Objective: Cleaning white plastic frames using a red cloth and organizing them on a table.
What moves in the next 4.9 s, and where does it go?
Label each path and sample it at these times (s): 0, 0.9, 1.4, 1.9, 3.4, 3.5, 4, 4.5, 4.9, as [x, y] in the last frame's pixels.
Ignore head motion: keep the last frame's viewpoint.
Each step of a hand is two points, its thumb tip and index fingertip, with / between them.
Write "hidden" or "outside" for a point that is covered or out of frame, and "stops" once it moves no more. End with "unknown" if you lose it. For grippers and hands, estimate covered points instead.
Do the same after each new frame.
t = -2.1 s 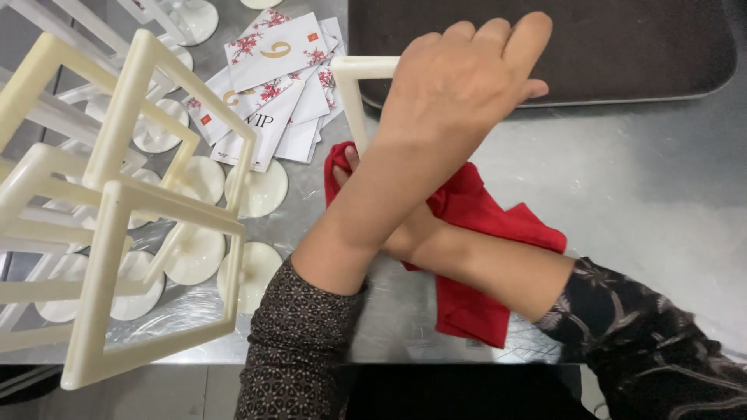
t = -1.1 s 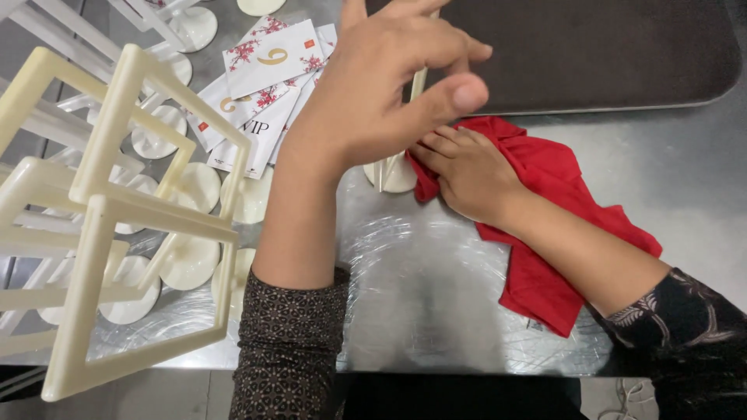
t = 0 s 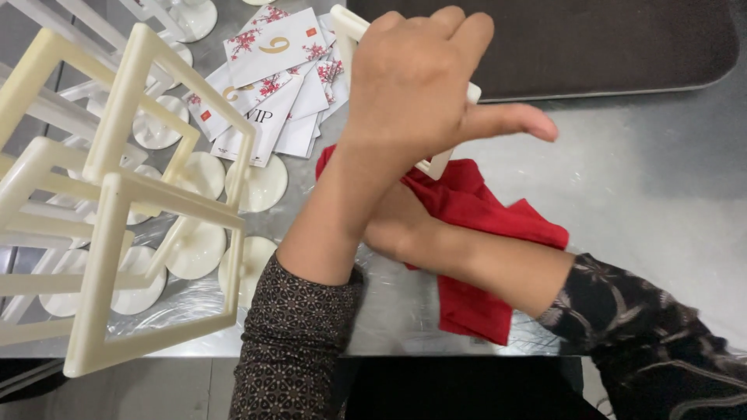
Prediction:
white plastic sign frame with round base: [403, 111] [404, 107] [397, 118] [445, 102] [466, 107] [460, 109] [437, 101] [406, 91] [399, 97]
red cloth: [467, 222] [535, 186] [508, 228] [483, 219] [580, 243] [569, 250] [510, 227] [558, 186] [544, 188]
left hand: [555, 135]/[457, 69] [526, 42]/[441, 70] [531, 39]/[448, 62] [447, 72]/[497, 6] [601, 205]/[527, 90] [618, 247]/[568, 61] [590, 114]/outside [527, 22]/[478, 0] [511, 4]/[461, 6]
right hand: [342, 204]/[335, 168] [395, 193]/[409, 158] [369, 274]/[370, 217] [349, 231]/[357, 210] [434, 260]/[446, 189] [423, 285]/[431, 215] [374, 233]/[374, 206] [412, 201]/[416, 141] [395, 201]/[416, 141]

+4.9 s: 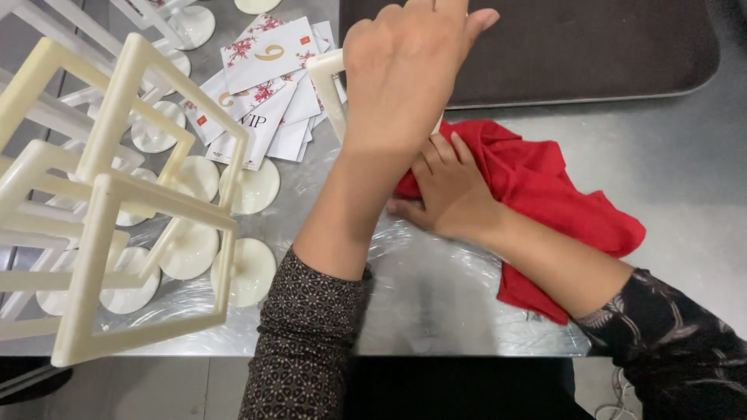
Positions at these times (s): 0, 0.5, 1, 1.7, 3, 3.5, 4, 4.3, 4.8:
white plastic sign frame with round base: [385, 105] [383, 121] [393, 117] [388, 109] [390, 120] [383, 112] [385, 110] [393, 106] [379, 83]
red cloth: [531, 192] [458, 212] [490, 217] [536, 179] [515, 239] [518, 175] [514, 233] [467, 213] [493, 224]
left hand: [490, 17]/[442, 19] [452, 9]/[442, 40] [405, 44]/[429, 56] outside/[408, 51] [355, 18]/[354, 48] [348, 14]/[325, 54] [349, 27]/[326, 65] [368, 32]/[351, 75] [380, 63]/[386, 107]
right hand: [386, 205]/[407, 147] [349, 243]/[341, 215] [361, 245]/[349, 196] [406, 224]/[387, 171] [376, 269]/[367, 208] [384, 212]/[360, 166] [378, 273]/[367, 211] [330, 237]/[318, 190] [358, 251]/[344, 205]

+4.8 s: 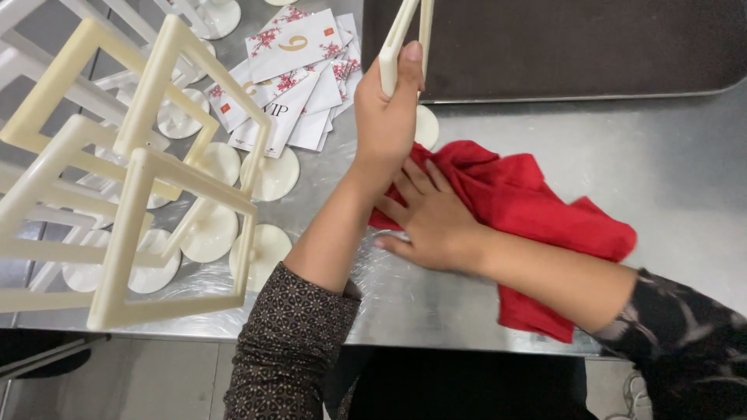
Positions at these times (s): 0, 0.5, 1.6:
white plastic sign frame with round base: [411, 70] [438, 80] [439, 99]
red cloth: [514, 216] [566, 177] [491, 222]
left hand: [413, 49]/[415, 95] [407, 57]/[384, 106] [431, 90]/[417, 147]
right hand: [377, 239]/[365, 194] [422, 207]/[415, 157] [363, 245]/[348, 196]

